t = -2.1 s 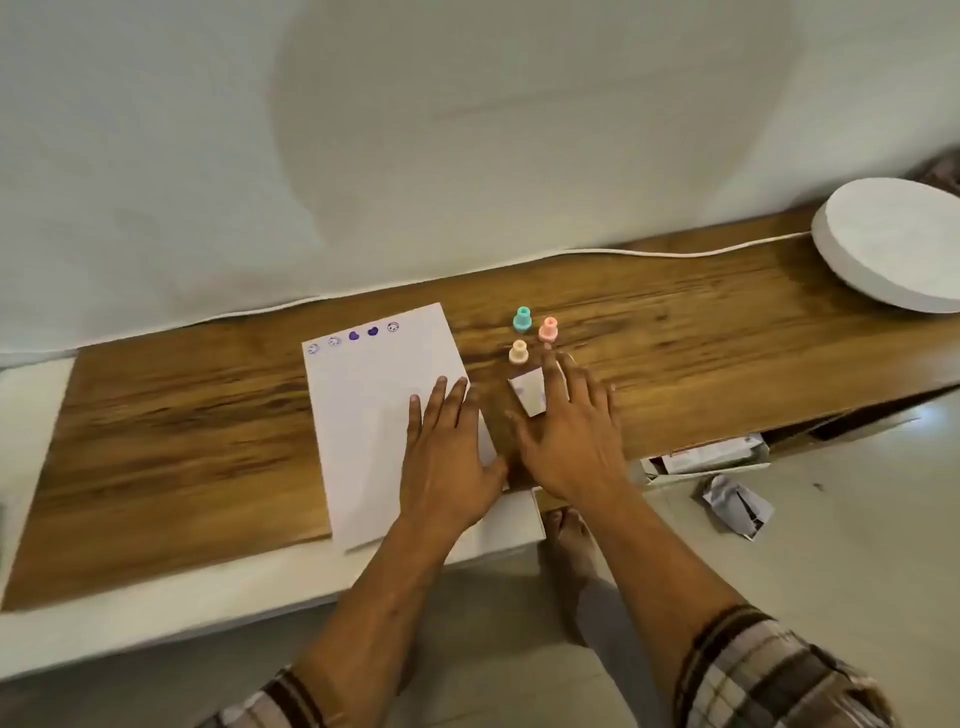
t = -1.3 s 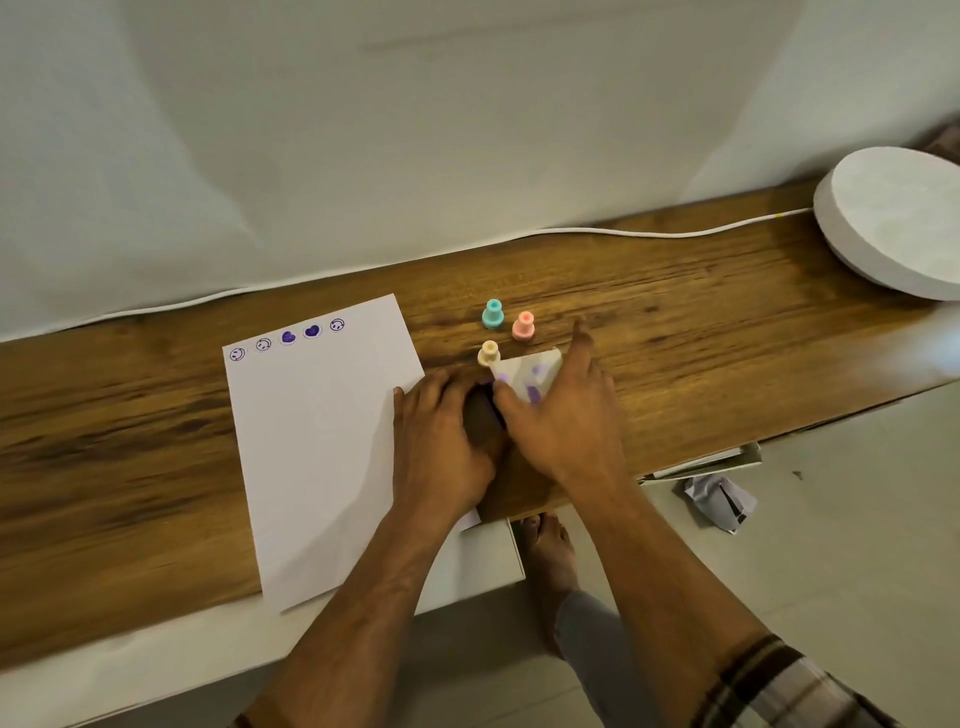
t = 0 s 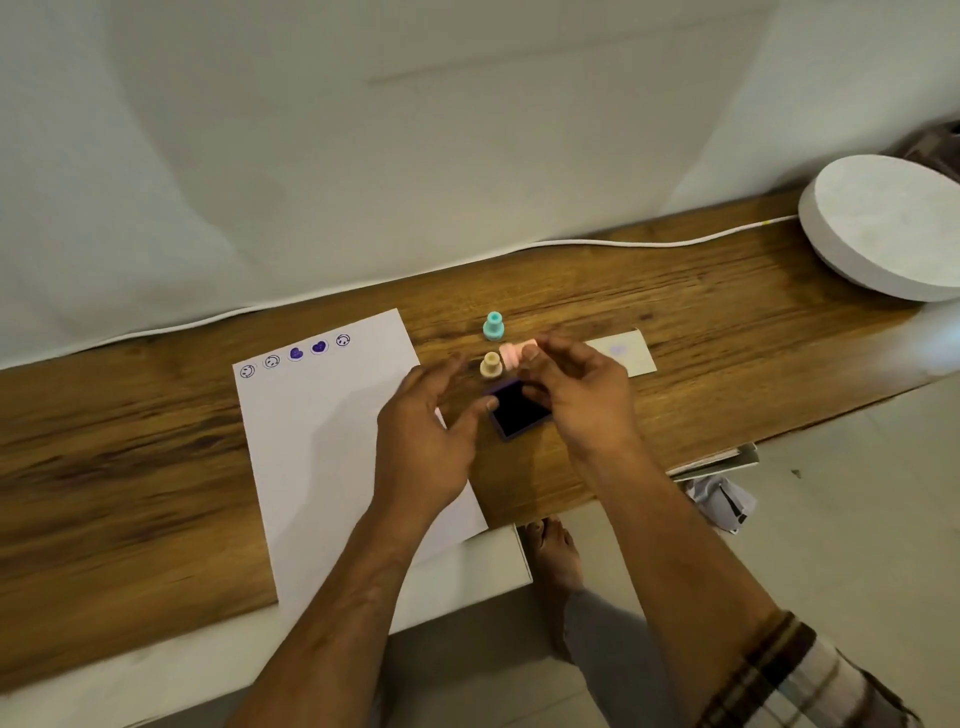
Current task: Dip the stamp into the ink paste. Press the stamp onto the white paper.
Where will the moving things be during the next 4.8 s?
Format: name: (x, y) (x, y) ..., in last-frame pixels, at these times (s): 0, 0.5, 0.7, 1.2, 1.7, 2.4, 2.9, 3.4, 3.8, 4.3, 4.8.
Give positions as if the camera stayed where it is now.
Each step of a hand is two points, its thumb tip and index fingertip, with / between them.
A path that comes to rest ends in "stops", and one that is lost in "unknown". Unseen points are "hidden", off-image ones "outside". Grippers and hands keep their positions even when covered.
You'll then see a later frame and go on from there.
pink stamp: (519, 354) (483, 384) (502, 366) (502, 396) (501, 395) (502, 393) (448, 374) (375, 377) (363, 370) (369, 373) (367, 378)
small pink stamp cap: (506, 357) (470, 386) (456, 377) (471, 424) (493, 439) (494, 442) hidden hidden hidden hidden hidden
white paper with purple stamp marks: (348, 453) (348, 453) (348, 453) (348, 453) (348, 453) (348, 453) (349, 452) (364, 515) stops
left hand: (490, 400)/(466, 353) (475, 397)/(465, 369) (463, 384)/(454, 367) (470, 438)/(467, 411) (482, 450)/(489, 418) (481, 452)/(492, 422) (375, 424)/(367, 396) (387, 476)/(384, 443) (388, 478)/(382, 438) (379, 480)/(379, 452) (385, 478)/(380, 447)
right hand: (526, 352)/(529, 339) (493, 385)/(493, 365) (509, 368)/(510, 346) (509, 397)/(505, 374) (509, 404)/(509, 380) (510, 391)/(510, 382) (451, 382)/(464, 350) (380, 375)/(388, 358) (372, 369)/(382, 366) (374, 367)/(383, 357) (377, 376)/(381, 358)

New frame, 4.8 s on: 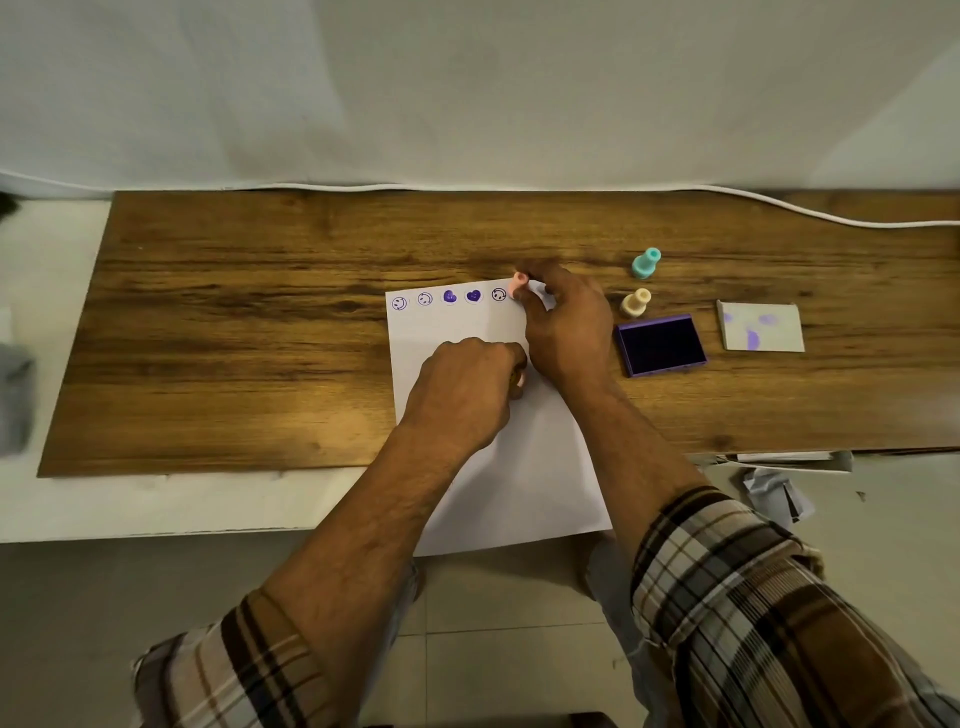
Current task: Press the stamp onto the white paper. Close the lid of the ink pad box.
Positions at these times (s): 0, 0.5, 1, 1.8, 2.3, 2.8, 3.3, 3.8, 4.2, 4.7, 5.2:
pink stamp: (518, 284) (517, 285) (519, 285) (626, 286) (614, 348) (579, 339) (570, 341) (695, 280) (670, 287) stops
small pink stamp cap: hidden hidden hidden (515, 331) (550, 354) (545, 333) (550, 339) (682, 281) (664, 293) stops
white paper with purple stamp marks: (492, 408) (491, 409) (491, 410) (486, 357) stops
left hand: (514, 384)/(512, 354) (513, 384)/(510, 351) (516, 382)/(513, 350) (505, 339)/(510, 317) (556, 366)/(545, 341) (548, 346)/(538, 325) (553, 351)/(541, 327) (563, 374)/(546, 325) (562, 389)/(550, 339) (579, 390)/(567, 337) (644, 418)/(628, 344)
right hand: (525, 285)/(529, 267) (526, 290)/(528, 272) (527, 291)/(532, 273) (623, 297)/(644, 276) (612, 352)/(626, 335) (581, 345)/(590, 317) (580, 342)/(583, 326) (700, 285)/(713, 264) (679, 296)/(687, 270) (722, 298)/(777, 264) (723, 315)/(830, 292)

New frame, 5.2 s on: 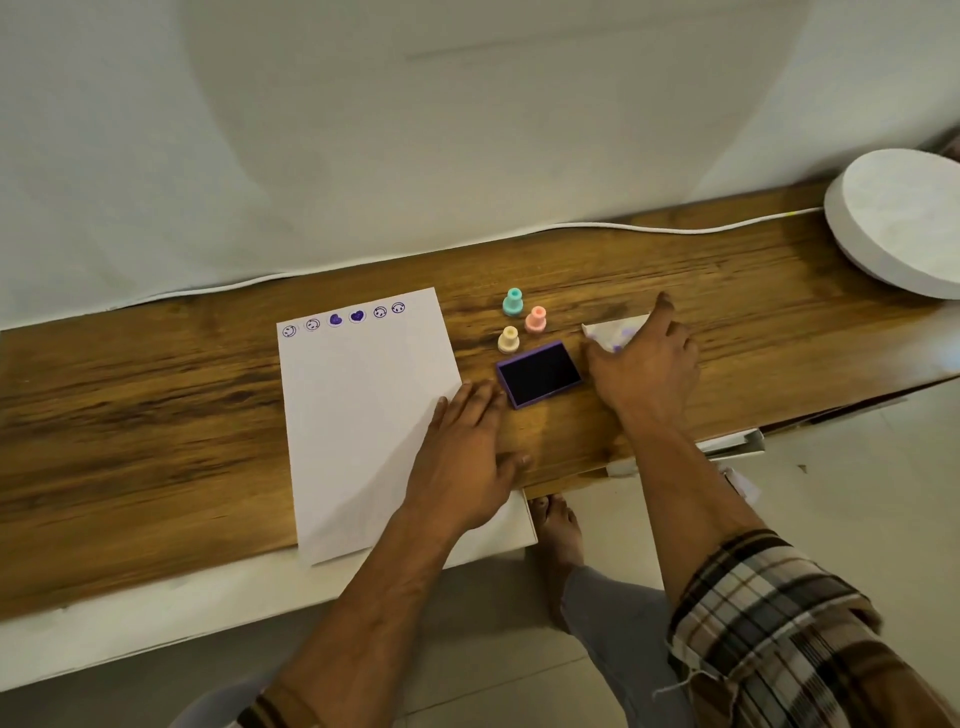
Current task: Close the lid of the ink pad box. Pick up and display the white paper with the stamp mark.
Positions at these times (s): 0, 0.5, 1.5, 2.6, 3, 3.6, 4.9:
white ink pad lid with purple stains: (618, 338) (537, 372) stops
white paper with purple stamp marks: (387, 417) (387, 417) (387, 417) (384, 409) (398, 397) (379, 408) (369, 371)
left hand: (528, 446)/(503, 379) (522, 450)/(502, 381) (509, 446)/(494, 379) (370, 431)/(274, 397) (339, 387)/(291, 383) (299, 374)/(323, 393) (255, 400)/(248, 392)
right hand: (585, 336)/(669, 298) (502, 379)/(578, 332) (504, 377)/(579, 326) (399, 441)/(434, 371) (398, 441)/(433, 370) (396, 442)/(432, 370) (469, 345)/(473, 337)

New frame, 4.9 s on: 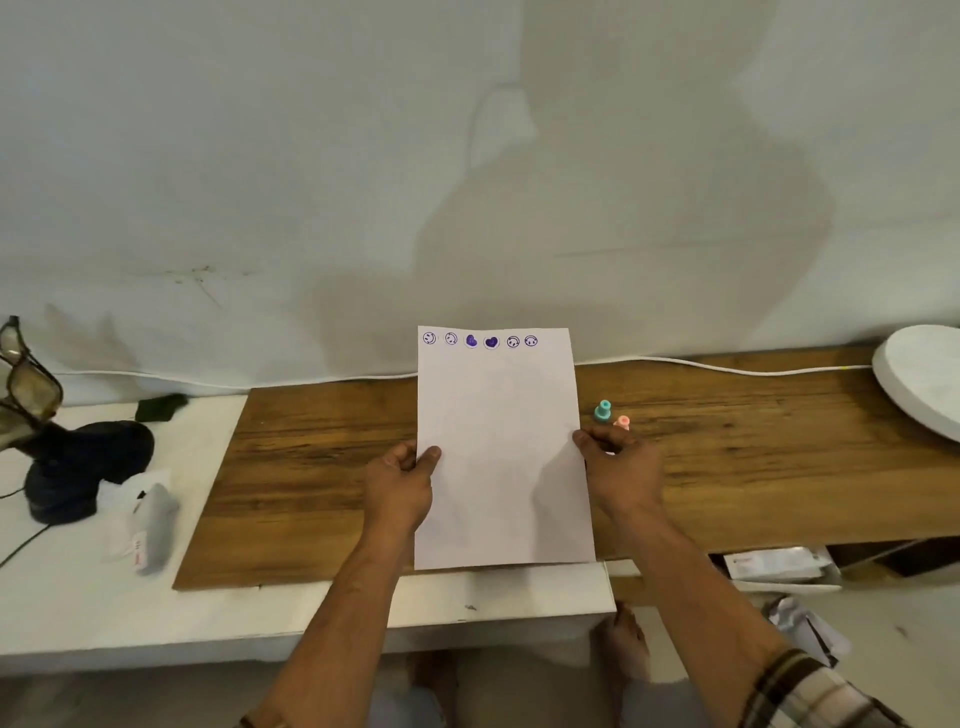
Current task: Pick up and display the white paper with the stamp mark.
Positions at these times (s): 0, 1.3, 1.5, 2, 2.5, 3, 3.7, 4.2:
white paper with purple stamp marks: (499, 446) (527, 277) (513, 274) (492, 252) (509, 337) (500, 437) (497, 484) (498, 489)
left hand: (436, 450)/(431, 444) (294, 306)/(302, 274) (277, 310)/(288, 277) (261, 296)/(270, 268) (377, 463)/(365, 444) (415, 523)/(404, 516) (437, 557)/(427, 541) (439, 565)/(422, 541)
right hand: (578, 433)/(580, 429) (854, 268)/(854, 239) (843, 268)/(836, 238) (788, 325)/(782, 299) (651, 510)/(658, 500) (601, 526)/(608, 520) (573, 528)/(579, 529) (571, 547)/(573, 533)

